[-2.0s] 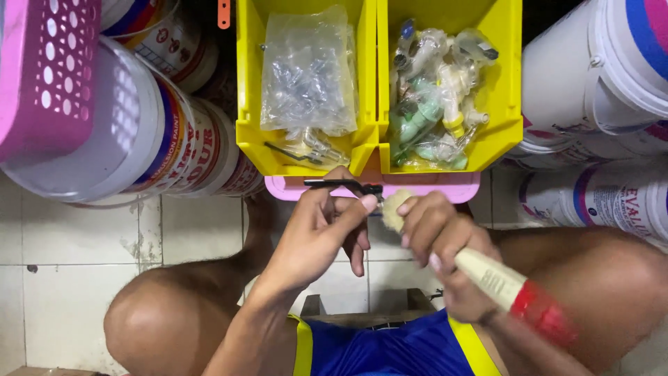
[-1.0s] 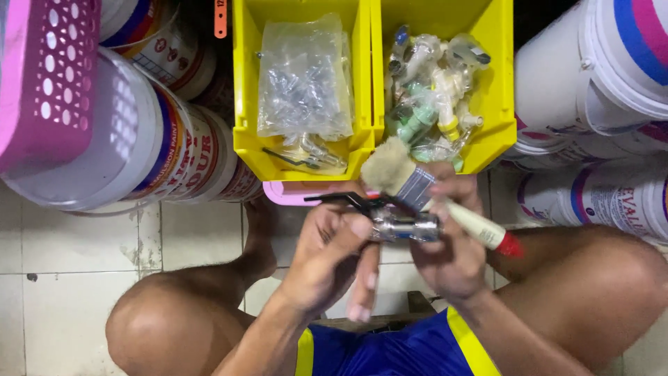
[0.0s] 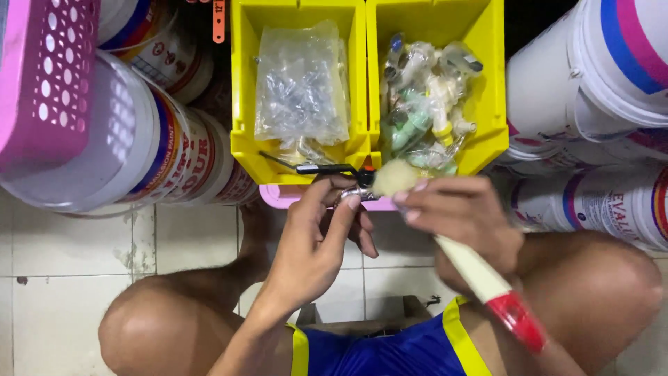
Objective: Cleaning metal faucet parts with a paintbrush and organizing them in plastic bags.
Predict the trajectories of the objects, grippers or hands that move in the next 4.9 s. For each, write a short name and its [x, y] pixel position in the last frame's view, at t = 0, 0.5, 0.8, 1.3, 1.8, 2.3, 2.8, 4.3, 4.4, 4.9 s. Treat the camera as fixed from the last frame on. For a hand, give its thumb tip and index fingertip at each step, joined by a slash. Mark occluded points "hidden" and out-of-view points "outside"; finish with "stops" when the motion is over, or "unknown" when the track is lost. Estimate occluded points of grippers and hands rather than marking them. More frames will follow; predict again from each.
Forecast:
chrome faucet with black lever: [361, 186] [358, 182] [357, 177] [353, 174] [371, 177] [370, 179] [375, 183] [358, 180] [357, 179] [353, 186]
paintbrush with red-tipped cream handle: [454, 249] [451, 252] [429, 263] [427, 271] [474, 237] [440, 262] [495, 223] [455, 251] [460, 246] [457, 210]
left hand: [357, 197]/[363, 195] [354, 201]/[363, 202] [347, 197]/[356, 182] [348, 195]/[357, 172] [367, 206]/[363, 177] [359, 215]/[368, 171] [368, 215]/[375, 171] [343, 195]/[356, 177] [344, 195]/[356, 180] [343, 193]/[347, 179]
right hand: [427, 241]/[409, 221] [408, 221]/[404, 217] [402, 255]/[376, 237] [400, 267]/[378, 239] [430, 223]/[441, 211] [393, 252]/[393, 237] [448, 213]/[466, 202] [411, 241]/[419, 230] [415, 234]/[423, 222] [432, 211]/[439, 200]

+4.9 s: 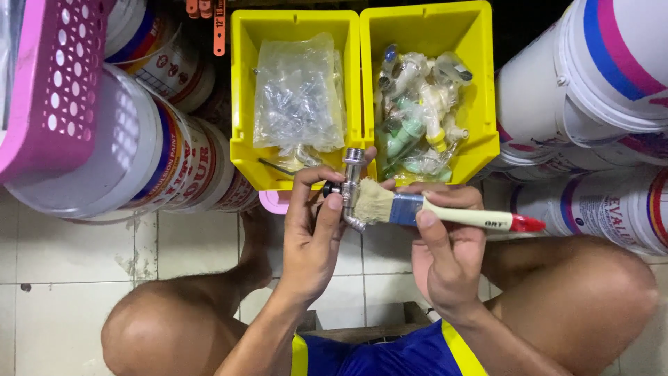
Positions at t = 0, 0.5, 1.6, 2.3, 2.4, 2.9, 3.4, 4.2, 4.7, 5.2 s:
chrome faucet with black lever: [349, 190] [361, 197] [329, 200] [357, 216] [353, 214] [342, 201] [336, 200] [324, 186] [302, 189] [292, 191]
paintbrush with red-tipped cream handle: [449, 213] [428, 218] [441, 232] [470, 240] [473, 237] [438, 240] [480, 241] [403, 272] [414, 246] [386, 274]
left hand: [339, 197]/[342, 183] [375, 221]/[376, 170] [334, 209]/[370, 183] [355, 220]/[402, 169] [346, 213]/[396, 163] [343, 200]/[383, 157] [338, 206]/[380, 164] [303, 182]/[341, 174] [314, 185]/[332, 178] [299, 185]/[316, 181]
right hand: [425, 214]/[432, 204] [404, 220]/[410, 209] [402, 222]/[402, 206] [420, 230]/[413, 228] [427, 225]/[415, 222] [397, 231]/[389, 228] [443, 224]/[439, 213] [370, 269]/[356, 266] [393, 242]/[383, 226] [356, 280]/[338, 265]

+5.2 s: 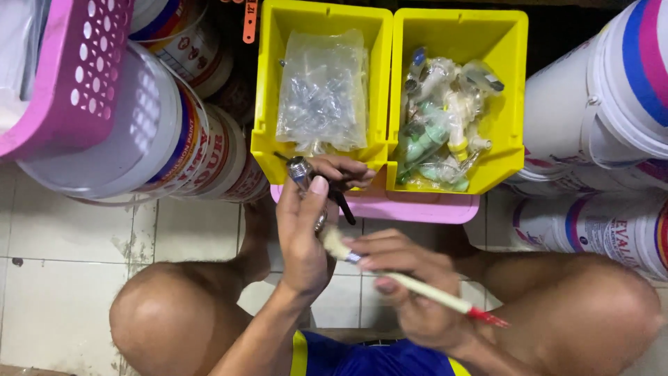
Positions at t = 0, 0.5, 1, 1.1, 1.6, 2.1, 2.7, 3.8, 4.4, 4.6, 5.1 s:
chrome faucet with black lever: [316, 189] [336, 191] [317, 190] [325, 193] [342, 195] [306, 190] [309, 205] [335, 215] [344, 211] [336, 209] [366, 220]
paintbrush with red-tipped cream handle: [409, 281] [413, 280] [408, 279] [408, 274] [431, 256] [517, 241] [531, 237] [451, 251] [476, 231] [467, 237] [494, 227]
left hand: [325, 183]/[341, 180] [341, 197]/[370, 181] [299, 174]/[326, 178] [309, 180]/[341, 181] [322, 191]/[340, 182] [299, 180]/[304, 166] [308, 206]/[311, 188] [355, 208]/[370, 182] [355, 212]/[380, 154] [352, 209]/[373, 156] [384, 221]/[411, 164]
right hand: [379, 285]/[358, 267] [389, 274]/[370, 257] [379, 269]/[365, 248] [376, 260]/[369, 239] [404, 237]/[400, 217] [505, 217]/[505, 201] [519, 216]/[503, 204] [429, 242]/[418, 226] [451, 213]/[430, 212] [440, 221]/[420, 220] [465, 206]/[445, 208]

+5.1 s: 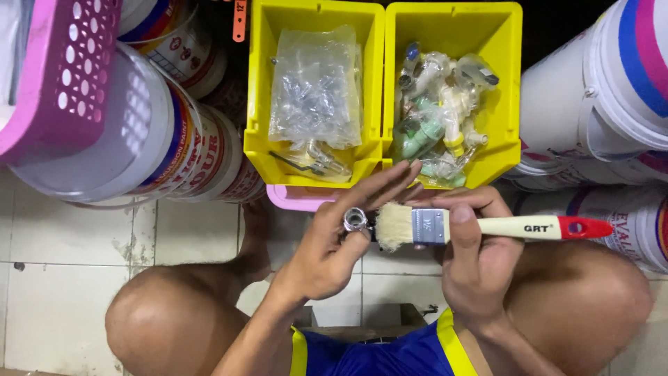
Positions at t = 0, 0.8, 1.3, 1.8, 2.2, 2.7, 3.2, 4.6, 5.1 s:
chrome faucet with black lever: [360, 221] [326, 217] [310, 212] [300, 206] [295, 206] [291, 203] [291, 200] [324, 208] [347, 223]
paintbrush with red-tipped cream handle: [491, 227] [449, 259] [415, 278] [433, 259] [446, 246] [425, 289] [425, 302] [430, 248] [490, 216]
left hand: [378, 222]/[404, 164] [337, 204]/[353, 178] [317, 187]/[315, 183] [310, 179]/[303, 175] [303, 178]/[297, 176] [294, 175]/[289, 177] [289, 172]/[284, 176] [292, 160]/[335, 183] [314, 167]/[357, 198]
right hand: [461, 205]/[441, 208] [416, 242]/[402, 234] [379, 278]/[360, 271] [398, 255]/[383, 250] [408, 242]/[393, 243] [383, 287]/[362, 282] [372, 289]/[361, 295] [397, 254]/[375, 241] [466, 210]/[448, 201]

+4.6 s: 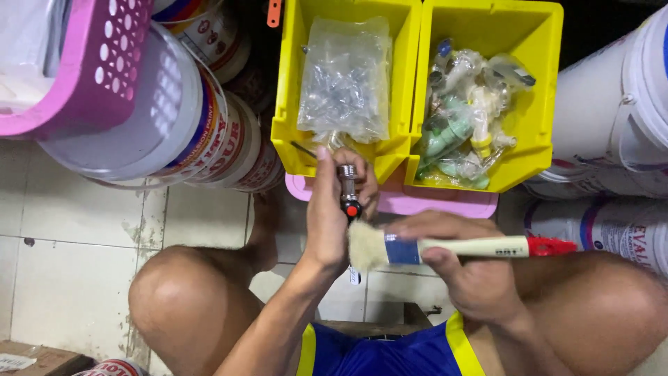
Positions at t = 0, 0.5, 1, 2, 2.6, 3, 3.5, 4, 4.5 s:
chrome faucet with black lever: [350, 202] [375, 217] [356, 203] [363, 194] [360, 183] [388, 176] [395, 172] [412, 179] [415, 192]
paintbrush with red-tipped cream handle: [459, 248] [526, 219] [472, 243] [480, 244] [489, 230] [506, 236] [503, 251] [528, 252] [510, 210]
left hand: [321, 151]/[362, 177] [346, 159]/[385, 193] [334, 157]/[364, 174] [357, 166]/[358, 168] [366, 201]/[353, 171] [394, 200]/[396, 147] [395, 191]/[403, 134] [410, 202]/[422, 146] [408, 213]/[419, 156]
right hand: [426, 252]/[400, 237] [501, 211]/[480, 201] [430, 232]/[413, 217] [443, 232]/[424, 223] [467, 221]/[441, 210] [486, 230]/[463, 213] [476, 241]/[449, 242] [492, 241]/[466, 239] [493, 195]/[461, 195]

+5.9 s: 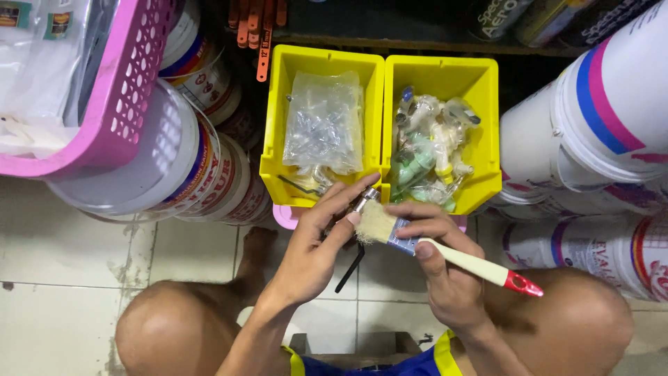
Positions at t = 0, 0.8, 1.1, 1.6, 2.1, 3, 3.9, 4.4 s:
chrome faucet with black lever: [360, 214] [384, 218] [393, 225] [336, 183] [303, 208] [322, 225] [285, 233] [295, 235]
paintbrush with red-tipped cream handle: [444, 252] [472, 231] [476, 230] [423, 255] [527, 190] [493, 107] stops
empty clear plastic bag: [325, 122] [325, 122] [325, 122] [325, 122] [325, 122] [325, 122] [381, 196] [388, 211]
left hand: [360, 213]/[377, 174] [384, 222]/[393, 175] [390, 226]/[403, 183] [326, 183]/[307, 142] [301, 195]/[306, 161] [321, 214]/[337, 169] [304, 238]/[330, 215] [312, 235]/[342, 215]
right hand: [418, 241]/[397, 234] [472, 214]/[434, 214] [457, 214]/[424, 207] [421, 232]/[383, 241] [508, 163]/[476, 172] [513, 132]/[556, 88] [460, 197]/[475, 168] [445, 212]/[424, 202]

